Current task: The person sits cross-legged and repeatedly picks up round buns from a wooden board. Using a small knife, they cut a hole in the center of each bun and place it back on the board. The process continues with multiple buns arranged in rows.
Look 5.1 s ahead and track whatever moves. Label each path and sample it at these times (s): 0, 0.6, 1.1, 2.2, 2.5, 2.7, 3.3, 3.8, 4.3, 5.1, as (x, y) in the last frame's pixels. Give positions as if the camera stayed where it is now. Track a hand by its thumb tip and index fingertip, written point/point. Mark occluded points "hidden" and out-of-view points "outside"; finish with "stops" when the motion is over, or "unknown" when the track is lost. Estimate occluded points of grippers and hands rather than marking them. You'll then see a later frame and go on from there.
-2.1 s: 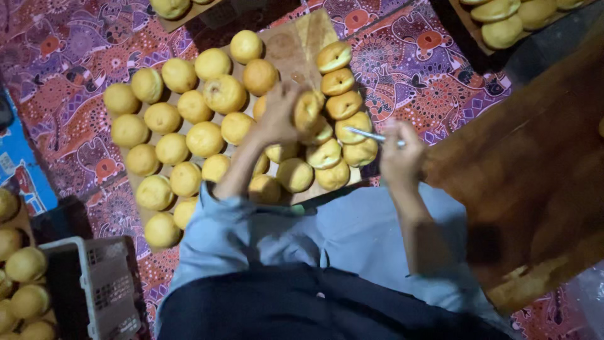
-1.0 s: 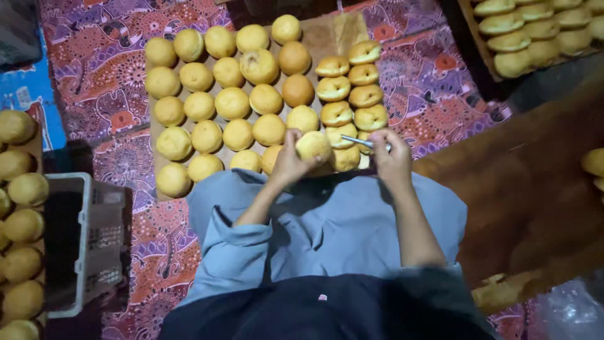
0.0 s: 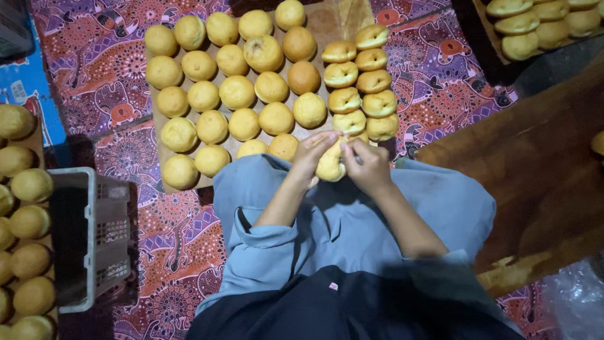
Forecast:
small metal knife: (355, 155) (346, 159) (352, 169) (389, 136) (374, 142) (357, 143) hidden hidden (361, 154) hidden
pale yellow round bun: (330, 161) (329, 154) (333, 178) (318, 143) stops
pale yellow round bun: (310, 110) (310, 110) (310, 110) (310, 110) (309, 108) (310, 123) (330, 159) (336, 154) (334, 160) (345, 158)
left hand: (334, 135)/(341, 132) (316, 137)/(320, 133) (330, 156)/(335, 154) (310, 111)/(290, 98) (313, 109)/(299, 96) (294, 111)/(297, 103) (335, 137)/(336, 132) (334, 134)/(338, 129) (334, 139)/(340, 133) (335, 138)/(342, 132)
right hand: (346, 145)/(349, 150) (347, 148)/(349, 153) (342, 161)/(345, 161) (396, 137)/(395, 136) (381, 138)/(380, 137) (365, 143)/(361, 140) (345, 149)/(351, 155) (353, 144)/(353, 147) (347, 143)/(347, 146) (362, 135)/(362, 146)

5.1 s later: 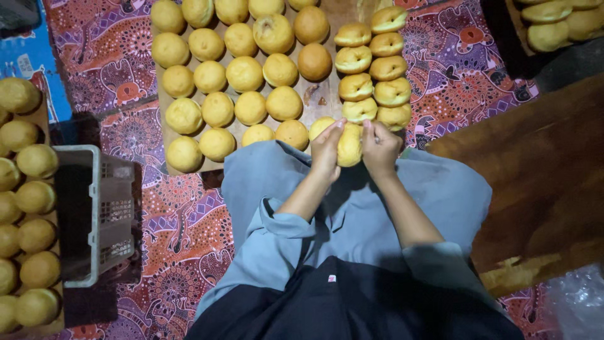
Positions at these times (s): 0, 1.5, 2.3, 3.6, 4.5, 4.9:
small metal knife: hidden (388, 108) (358, 135) hidden (379, 122) (401, 108)
pale yellow round bun: (348, 145) (319, 105) stops
browned round bun: (314, 61) (314, 56) (320, 126) (342, 149) (325, 98) (321, 81)
left hand: (340, 125)/(347, 119) (316, 65)/(296, 39) (314, 111)/(319, 101) (336, 129)/(342, 129) (323, 118)/(326, 81) (315, 91)/(325, 69)
right hand: (367, 123)/(367, 135) (395, 104)/(394, 106) (363, 132)/(370, 134) (357, 126)/(359, 135) (399, 107)/(394, 115) (421, 92)/(412, 103)

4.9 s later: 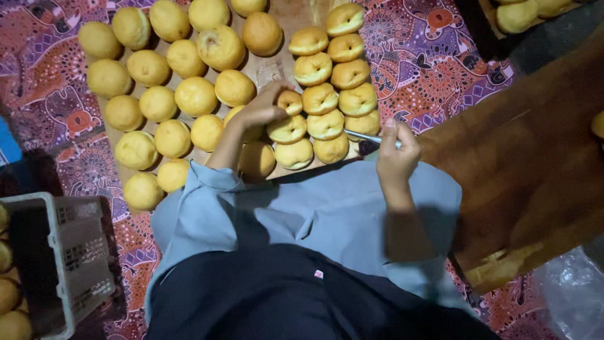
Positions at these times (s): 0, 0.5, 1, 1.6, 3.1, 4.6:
small metal knife: (372, 139) (382, 135) (335, 144) (316, 184) (335, 172) (401, 119)
browned round bun: (261, 34) (268, 35) (259, 130) (290, 188) (304, 191) (279, 60)
left hand: (283, 114)/(291, 90) (270, 28)/(239, 11) (245, 118)/(248, 100) (297, 170)/(300, 153) (302, 159)/(310, 147) (275, 84)/(278, 53)
right hand: (391, 122)/(383, 131) (402, 119)/(395, 133) (339, 147)/(341, 144) (306, 175)/(314, 181) (315, 163)/(318, 174) (419, 101)/(408, 119)

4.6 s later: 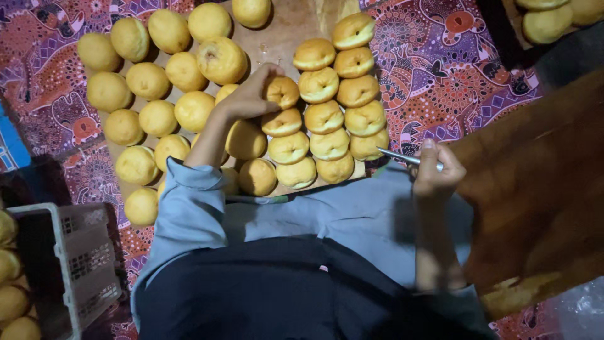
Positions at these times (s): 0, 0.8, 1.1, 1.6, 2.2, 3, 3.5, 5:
small metal knife: (409, 159) (308, 145) (304, 142) (344, 152) (396, 164) (383, 170) (365, 187) (336, 280)
left hand: (278, 109)/(281, 75) (282, 140)/(269, 123) (285, 142)/(272, 128) (289, 144)/(277, 128) (136, 257)/(144, 259) (270, 225)/(257, 221) (210, 240)/(210, 237) (234, 25)/(222, 30)
right hand: (429, 142)/(417, 159) (310, 149)/(314, 143) (306, 145)/(311, 139) (293, 143)/(297, 137) (407, 154)/(410, 158) (391, 160)/(392, 165) (355, 195)/(362, 191) (327, 293)/(335, 285)

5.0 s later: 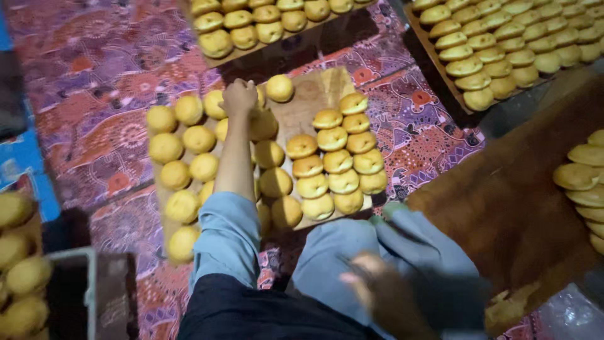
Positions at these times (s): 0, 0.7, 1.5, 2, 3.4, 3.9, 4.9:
small metal knife: (353, 267) (364, 229) hidden hidden hidden hidden (331, 192)
pale yellow round bun: (279, 89) (298, 145) (275, 309) (284, 271) (302, 175) (292, 106) (282, 94)
left hand: (251, 81)/(239, 86) (288, 134)/(287, 126) (286, 264)/(285, 248) (286, 225)/(295, 216) (312, 195)/(304, 162) (288, 115)/(298, 93) (286, 106)/(269, 96)
right hand: (347, 280)/(352, 272) (375, 226)/(376, 227) (299, 273)/(308, 278) (292, 246)/(305, 251) (324, 160)/(326, 165) (334, 220)/(332, 220) (336, 185)/(337, 191)

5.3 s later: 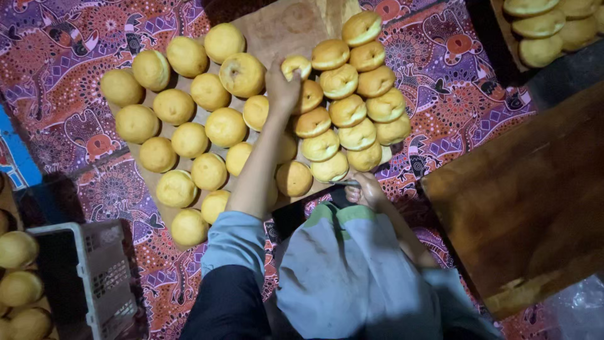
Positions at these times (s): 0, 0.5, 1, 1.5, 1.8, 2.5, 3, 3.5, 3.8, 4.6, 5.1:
small metal knife: (343, 183) (341, 196) (349, 202) (352, 204) (348, 201) (351, 195) (394, 202) outside outside outside (312, 327)
golden round bun: (330, 55) (330, 55) (317, 63) (316, 62) (311, 59) (326, 63) stops
pale yellow round bun: (295, 68) (300, 68) (294, 73) (288, 78) stops
golden round bun: (293, 178) (293, 178) (293, 178) (293, 178) (293, 178) (293, 178) (299, 172) (283, 271) (270, 326) (262, 327) (293, 272)
left hand: (297, 72)/(281, 56) (320, 75)/(304, 50) (329, 48)/(317, 30) (347, 31)/(347, 15) (336, 13)/(336, 15) (281, 105)/(273, 102) (308, 189)/(286, 174) (247, 333)/(259, 281) outside outside (259, 299)/(271, 280)
right hand: (352, 176)/(353, 184) (348, 185)/(341, 189) (359, 192)/(352, 197) (362, 192)/(354, 196) (361, 188)/(353, 194) (365, 179)/(357, 191) (412, 206)/(407, 203) outside outside outside (280, 324)/(288, 321)

